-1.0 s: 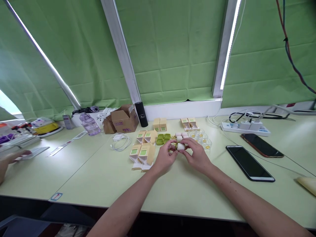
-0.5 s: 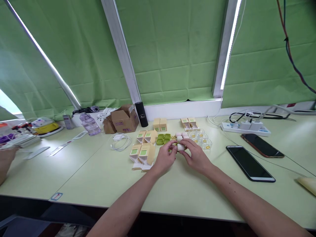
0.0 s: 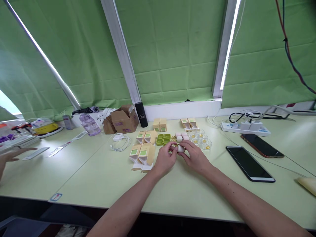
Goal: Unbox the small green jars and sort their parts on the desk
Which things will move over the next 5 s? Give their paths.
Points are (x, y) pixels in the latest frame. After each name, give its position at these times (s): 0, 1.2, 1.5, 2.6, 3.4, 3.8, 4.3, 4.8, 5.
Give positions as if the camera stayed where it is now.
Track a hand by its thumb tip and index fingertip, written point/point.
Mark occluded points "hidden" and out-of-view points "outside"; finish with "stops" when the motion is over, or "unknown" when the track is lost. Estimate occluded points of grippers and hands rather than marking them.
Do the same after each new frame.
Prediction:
green jar shell: (176, 147) hidden hidden (179, 146) (173, 141) (173, 141) (171, 140) stops
white inner jar cup: (181, 148) (180, 147) (179, 147) (186, 140) (191, 137) (190, 138) (190, 138) (187, 140) hidden
left hand: (178, 147)/(178, 145) (176, 147)/(179, 146) (176, 147)/(179, 146) (180, 149)/(176, 143) (174, 145)/(171, 137) (174, 145)/(171, 137) (173, 144)/(168, 136) stops
right hand: (180, 152)/(177, 146) (180, 150)/(177, 147) (180, 150)/(177, 146) (186, 141)/(186, 138) (193, 135)/(189, 135) (191, 138)/(189, 133) (187, 141)/(190, 131) (185, 144)/(181, 135) (185, 144)/(179, 136)

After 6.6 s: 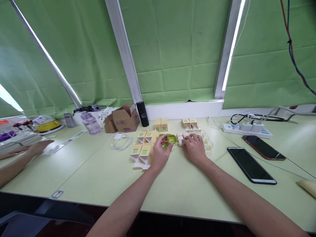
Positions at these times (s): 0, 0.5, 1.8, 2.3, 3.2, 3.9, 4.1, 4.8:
green jar shell: (172, 139) (174, 140) (181, 143) (180, 143) (180, 144) stops
left hand: (173, 143)/(169, 136) (176, 145)/(170, 137) (177, 144)/(174, 142) (175, 143)/(172, 141) (176, 145)/(176, 143) (175, 146)/(175, 147) stops
right hand: (185, 144)/(183, 144) (183, 145)/(181, 137) (179, 147)/(180, 138) (178, 148)/(180, 138) (178, 149)/(178, 139) stops

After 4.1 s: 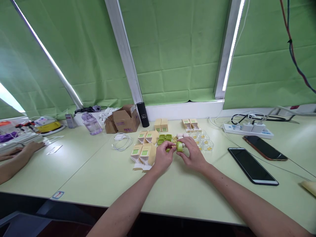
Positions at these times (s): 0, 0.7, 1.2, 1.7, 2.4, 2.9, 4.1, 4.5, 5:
left hand: (175, 147)/(175, 147) (176, 147)/(176, 146) (177, 147)/(175, 140) (177, 149)/(176, 139) (178, 150)/(179, 142) (178, 151)/(180, 142) (177, 150)/(179, 142) stops
right hand: (179, 152)/(177, 142) (179, 152)/(177, 141) (180, 146)/(177, 137) (182, 148)/(178, 137) (182, 146)/(178, 144) (183, 146)/(179, 146) stops

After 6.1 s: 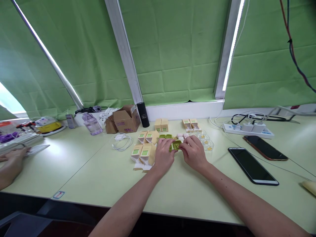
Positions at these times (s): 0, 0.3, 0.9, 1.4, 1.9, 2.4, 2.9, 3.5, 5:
green jar shell: (175, 145) (169, 140) (166, 137) (166, 136) (166, 136) (168, 137) (169, 137) (161, 146) (161, 148)
left hand: (174, 149)/(176, 141) (169, 145)/(169, 137) (167, 141)/(163, 134) (167, 141)/(163, 134) (168, 139)/(163, 133) (167, 137)/(167, 142) (167, 138)/(167, 141) (157, 144)/(160, 147) (156, 150)/(159, 152)
right hand: (182, 145)/(180, 148) (182, 145)/(180, 148) (178, 143)/(175, 145) (176, 143)/(174, 145) (181, 148)/(179, 149) (181, 156)/(180, 157) stops

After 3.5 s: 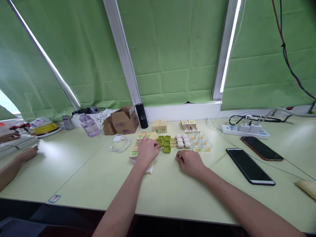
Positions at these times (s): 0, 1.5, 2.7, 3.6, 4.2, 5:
left hand: (156, 146)/(159, 149) (155, 152)/(158, 153) (156, 146)/(159, 137) (162, 139)/(169, 132) (160, 133)/(164, 125) (164, 131)/(166, 126)

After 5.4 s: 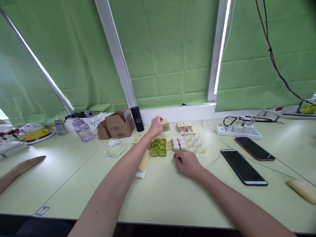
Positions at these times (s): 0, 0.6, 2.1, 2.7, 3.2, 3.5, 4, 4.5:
small beige carton: (165, 126) (172, 157) (171, 160) (172, 160) (173, 160) (174, 156) (172, 153) (170, 153)
left hand: (163, 126)/(163, 121) (170, 158)/(170, 151) (164, 157)/(167, 155) (167, 165)/(168, 150) (174, 164)/(169, 155) (175, 164)/(171, 154) (171, 158)/(170, 152) (167, 157)/(170, 155)
right hand: (177, 157)/(175, 160) (182, 159)/(183, 162) (183, 155)/(182, 157) (184, 154)/(179, 152) (184, 152)/(181, 151) (184, 150)/(181, 148) (180, 157)/(179, 148) (178, 159)/(176, 147)

